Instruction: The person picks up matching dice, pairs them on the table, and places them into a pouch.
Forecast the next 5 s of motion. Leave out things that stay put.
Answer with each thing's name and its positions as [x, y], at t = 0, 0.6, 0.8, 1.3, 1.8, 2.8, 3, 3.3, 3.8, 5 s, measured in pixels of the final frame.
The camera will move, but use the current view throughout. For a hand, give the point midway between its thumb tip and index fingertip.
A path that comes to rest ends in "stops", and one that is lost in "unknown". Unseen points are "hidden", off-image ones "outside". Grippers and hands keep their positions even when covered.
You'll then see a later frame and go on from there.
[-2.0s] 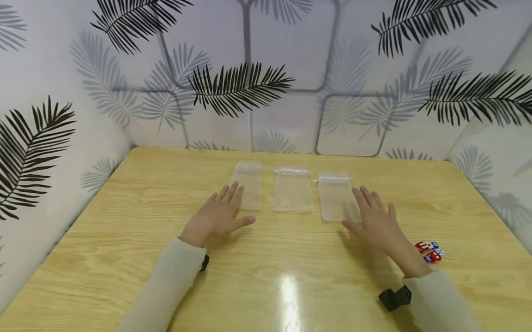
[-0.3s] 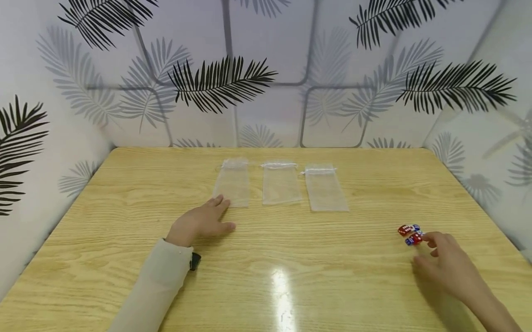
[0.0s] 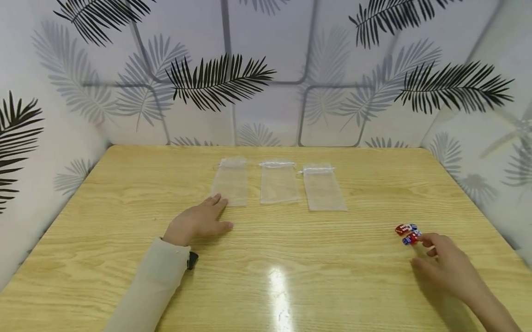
red die: [412, 238] [412, 236] [410, 234] [409, 235] [403, 227] [312, 219] [294, 223] [285, 234] [286, 239] [286, 239]
right hand: [405, 243] [397, 234] [399, 230] [398, 232] [392, 223] [307, 216] [292, 221] [284, 231] [290, 230] [382, 219]

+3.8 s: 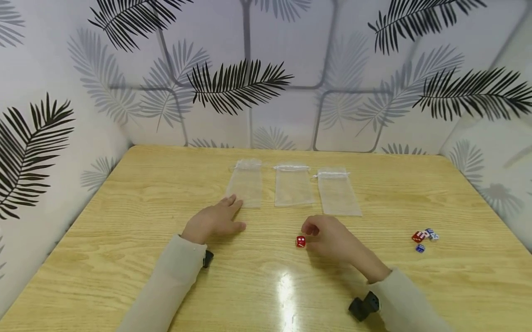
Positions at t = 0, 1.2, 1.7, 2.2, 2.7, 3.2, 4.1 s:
red die: [418, 237] hidden [418, 235] [413, 233] [374, 226] [328, 230] [317, 241]
right hand: [305, 234] [399, 226] [403, 230] [399, 228] [365, 222] [324, 226] [312, 234]

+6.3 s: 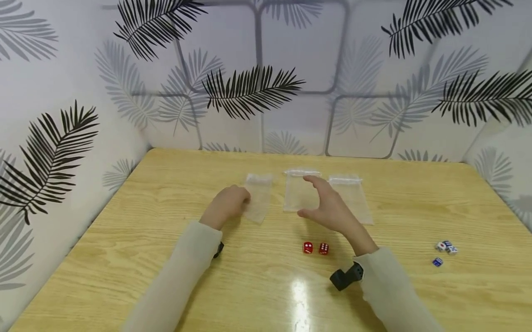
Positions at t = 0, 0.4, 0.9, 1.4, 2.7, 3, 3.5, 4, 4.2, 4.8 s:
sheer white drawstring pouch: [257, 197] [259, 194] [274, 188] [296, 191] [307, 202] [305, 204] [299, 207] stops
left hand: [245, 202] [251, 195] [261, 189] [279, 192] [293, 197] [286, 186] [288, 184] [287, 190] [287, 189] [290, 193]
right hand: [299, 192] [299, 192] [304, 187] [314, 179] [323, 177] [319, 179] [309, 187] stops

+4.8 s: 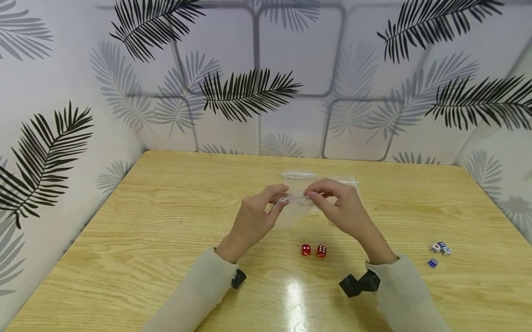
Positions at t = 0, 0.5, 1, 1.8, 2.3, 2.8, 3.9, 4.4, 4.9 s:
red die: [321, 251] [321, 251] [321, 251] [321, 251] [321, 251] [321, 251] [327, 228] [310, 209] [305, 214]
sheer white drawstring pouch: [294, 207] [295, 206] [299, 202] [292, 199] [295, 199] [300, 200] [301, 204] [299, 211] [299, 217]
right hand: [305, 193] [300, 197] [301, 194] [298, 192] [298, 196] [316, 231] [321, 225] [307, 208] [303, 210]

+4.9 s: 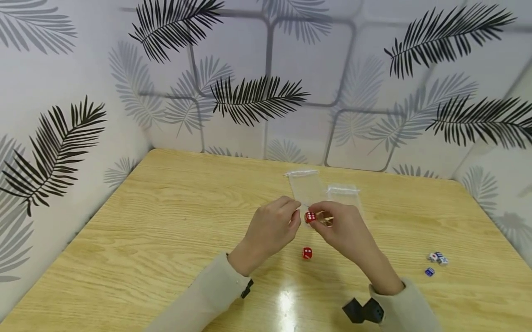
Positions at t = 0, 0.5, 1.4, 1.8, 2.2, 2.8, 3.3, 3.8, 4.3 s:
red die: [308, 253] [308, 253] [308, 253] [308, 253] [308, 253] [313, 249] [333, 225] [318, 217] [317, 221]
red die: [310, 217] [297, 232] hidden hidden hidden hidden [296, 233] hidden hidden
right hand: [308, 213] [311, 209] [322, 222] [316, 235] [306, 244] [310, 244] [327, 222] [316, 214] [315, 218]

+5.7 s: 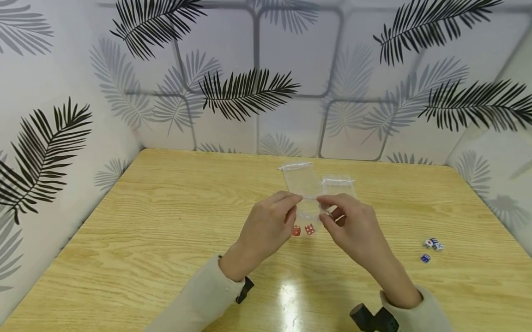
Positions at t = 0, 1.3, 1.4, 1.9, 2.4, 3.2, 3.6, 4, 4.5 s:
red die: [310, 230] [314, 229] [314, 230] [313, 231] [317, 246] [321, 249] [313, 227] [316, 247] [303, 238]
red die: [296, 231] [300, 230] [299, 232] [298, 232] [302, 246] [306, 246] [300, 223] [302, 243] [290, 235]
sheer white drawstring pouch: [307, 217] [309, 216] [309, 217] [310, 219] [311, 229] [312, 229] [309, 215] [309, 229] [295, 222]
left hand: [297, 201] [295, 201] [294, 200] [296, 201] [291, 199] [279, 198] [274, 195] [269, 193] [255, 191]
right hand: [315, 205] [325, 199] [326, 199] [335, 201] [339, 194] [351, 198] [354, 197] [351, 200] [337, 195]

